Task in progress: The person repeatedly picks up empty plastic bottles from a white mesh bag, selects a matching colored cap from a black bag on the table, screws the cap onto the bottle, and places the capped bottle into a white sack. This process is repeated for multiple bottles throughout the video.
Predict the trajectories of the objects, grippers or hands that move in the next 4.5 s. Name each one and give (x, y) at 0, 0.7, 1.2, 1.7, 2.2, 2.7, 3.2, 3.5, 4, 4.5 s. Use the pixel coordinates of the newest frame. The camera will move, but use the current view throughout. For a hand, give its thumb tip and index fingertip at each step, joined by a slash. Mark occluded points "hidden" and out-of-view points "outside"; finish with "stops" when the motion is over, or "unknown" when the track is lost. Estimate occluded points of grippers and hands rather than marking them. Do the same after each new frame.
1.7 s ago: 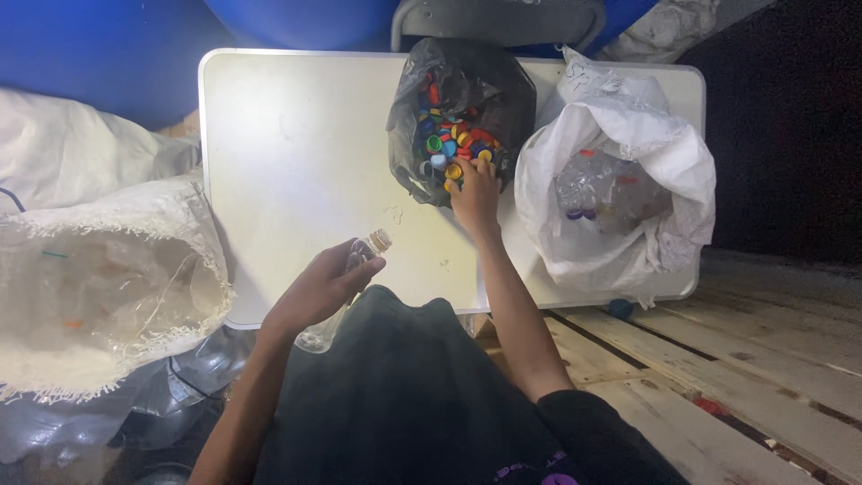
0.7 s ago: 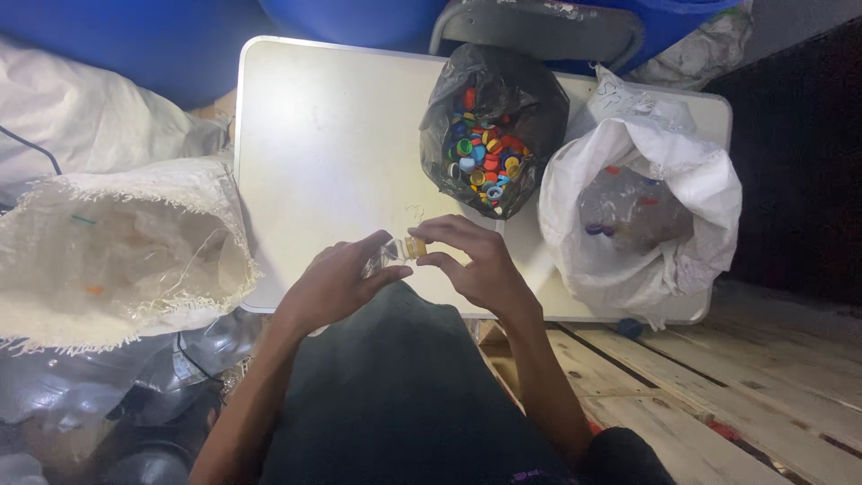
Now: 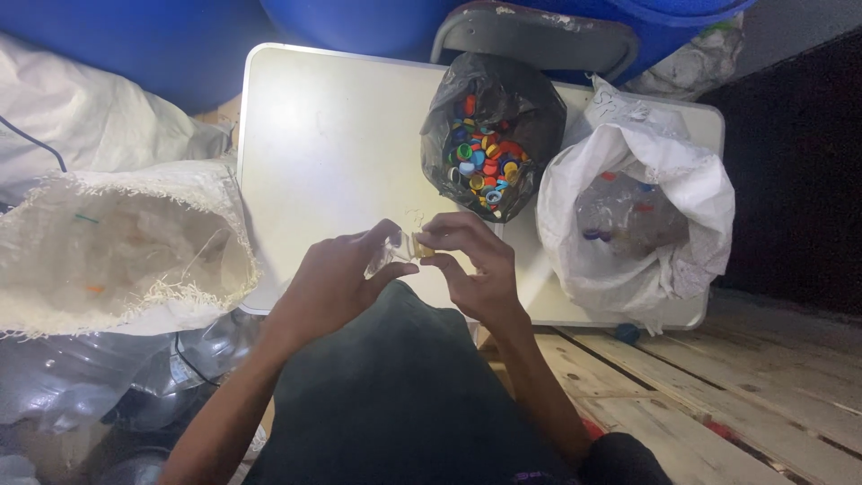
clear plastic bottle: (366, 259) (352, 240) (442, 245) (609, 270) hidden hidden hidden hidden hidden hidden
gold bottle cap: (423, 245) (437, 263) (462, 223) (638, 241) hidden hidden hidden hidden hidden hidden
crumpled clear plastic bottle: hidden hidden hidden hidden hidden hidden hidden (94, 269) (214, 229) (371, 192)
left hand: (410, 268)/(392, 237) (390, 260)/(416, 232) (466, 254)/(460, 224) (487, 261)/(478, 241) (416, 255)/(421, 247) (130, 274)/(136, 267) (123, 266)/(71, 258) (109, 293)/(87, 290) (241, 230)/(247, 211) (388, 199)/(385, 204)
right hand: (425, 255)/(424, 234) (439, 241)/(437, 276) (493, 240)/(464, 240) (634, 290)/(613, 268) (475, 253)/(472, 226) (342, 292)/(335, 283) (332, 297)/(336, 282) (331, 292)/(339, 275) (481, 183)/(477, 177) (484, 122)/(495, 115)

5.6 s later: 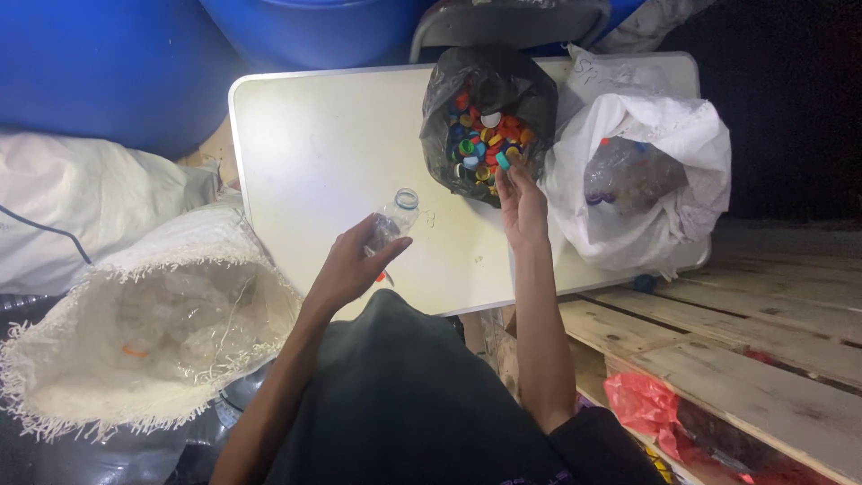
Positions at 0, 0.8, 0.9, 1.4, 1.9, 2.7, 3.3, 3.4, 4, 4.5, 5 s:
crumpled clear plastic bottle: (387, 232) (388, 261) (386, 261) (374, 251) (369, 250) (373, 261) (452, 263) (550, 218) (644, 182) stops
teal bottle cap: (502, 160) (437, 236) (436, 241) (445, 261) (438, 260) (434, 261) (500, 272) (587, 258) (650, 213) stops
left hand: (407, 242)/(391, 238) (406, 288)/(384, 265) (400, 289)/(382, 263) (373, 276)/(403, 244) (374, 272)/(406, 249) (401, 285)/(413, 254) (424, 310)/(423, 251) (420, 299)/(414, 245) (424, 289)/(420, 259) (179, 319)/(175, 308) (236, 338)/(207, 334)
right hand: (515, 169)/(511, 155) (429, 267)/(422, 236) (428, 270)/(428, 244) (455, 253)/(442, 288) (453, 256)/(439, 296) (446, 273)/(446, 275) (507, 283)/(508, 266) (587, 266)/(613, 248) (441, 294)/(433, 273) (285, 348)/(269, 340) (245, 343)/(241, 336)

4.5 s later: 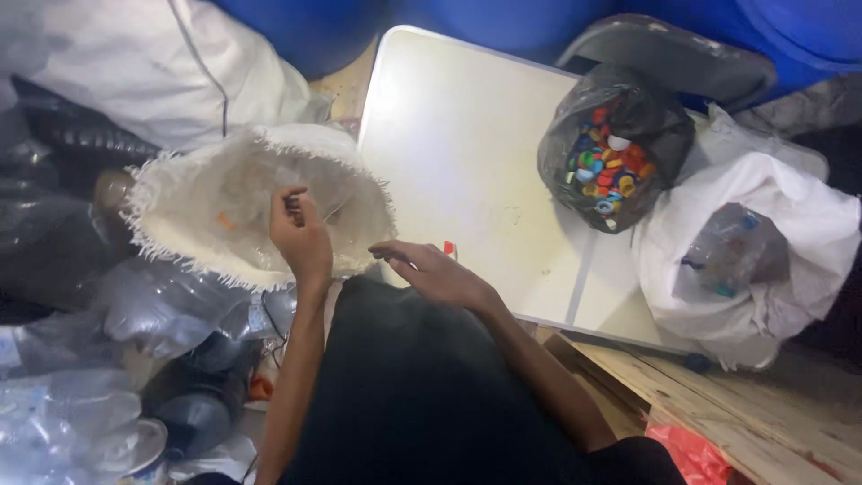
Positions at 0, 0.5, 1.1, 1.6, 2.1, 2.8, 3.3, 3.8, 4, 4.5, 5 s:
clear plastic bottle: hidden (327, 250) (322, 193) (441, 213) (549, 232) (562, 225) (573, 214) (595, 226) (602, 231) (597, 234) (589, 234)
black plastic bag of caps: (614, 148) (614, 148) (614, 148) (614, 148) (614, 148) (657, 165) (650, 162) (645, 167) (650, 164) (656, 165) (648, 163)
left hand: (309, 198)/(309, 188) (330, 242)/(307, 227) (323, 226)/(347, 206) (465, 249)/(449, 171) (570, 242)/(559, 210) (590, 233)/(573, 199) (599, 230)/(585, 197) (618, 244)/(608, 212) (626, 249)/(611, 218) (623, 251)/(604, 223) (615, 251)/(593, 221)
right hand: (390, 263)/(374, 252) (355, 244)/(348, 238) (347, 217)/(355, 178) (450, 246)/(468, 210) (638, 202)/(637, 191) (752, 152)/(752, 134) (688, 220)/(702, 203) (639, 256)/(654, 220) (643, 253)/(663, 220) (651, 252)/(660, 241) (663, 234)/(679, 227)

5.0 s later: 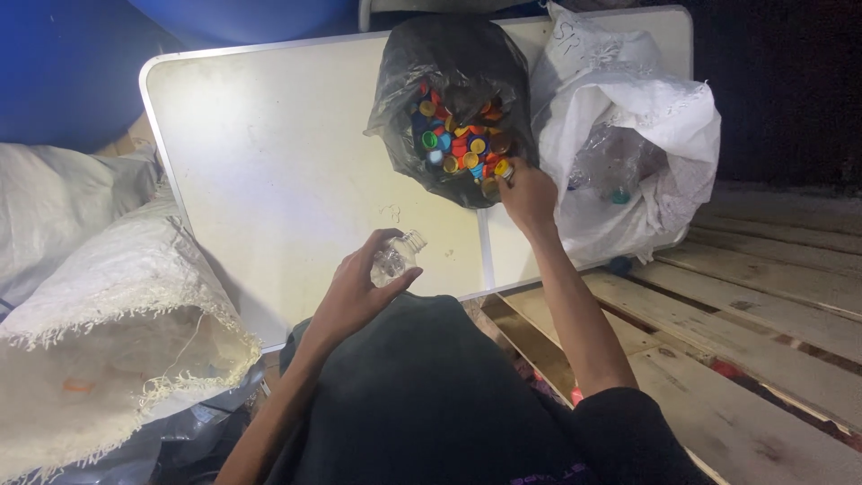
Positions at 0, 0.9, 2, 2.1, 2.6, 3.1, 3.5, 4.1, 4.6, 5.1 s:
clear plastic bottle: (393, 261) (378, 279) (358, 371) (361, 370) (353, 355) (344, 324) (355, 264) (436, 206) (400, 227) (375, 223)
white and blue bottle cap: (509, 175) (416, 238) (413, 328) (418, 325) (405, 322) (389, 296) (413, 247) (500, 152) hidden hidden
left hand: (420, 274)/(398, 237) (410, 285)/(396, 243) (363, 371)/(395, 318) (369, 373)/(395, 320) (366, 353)/(385, 314) (349, 318)/(375, 291) (369, 245)/(381, 235) (460, 212)/(443, 189) (426, 226)/(417, 206) (401, 223)/(394, 199)
right hand: (499, 178)/(511, 163) (421, 248)/(405, 223) (431, 330)/(404, 307) (425, 340)/(412, 307) (415, 333)/(398, 305) (404, 308)/(383, 276) (412, 268)/(406, 230) (502, 156)/(509, 127) (485, 154)/(493, 132) (459, 182)/(472, 168)

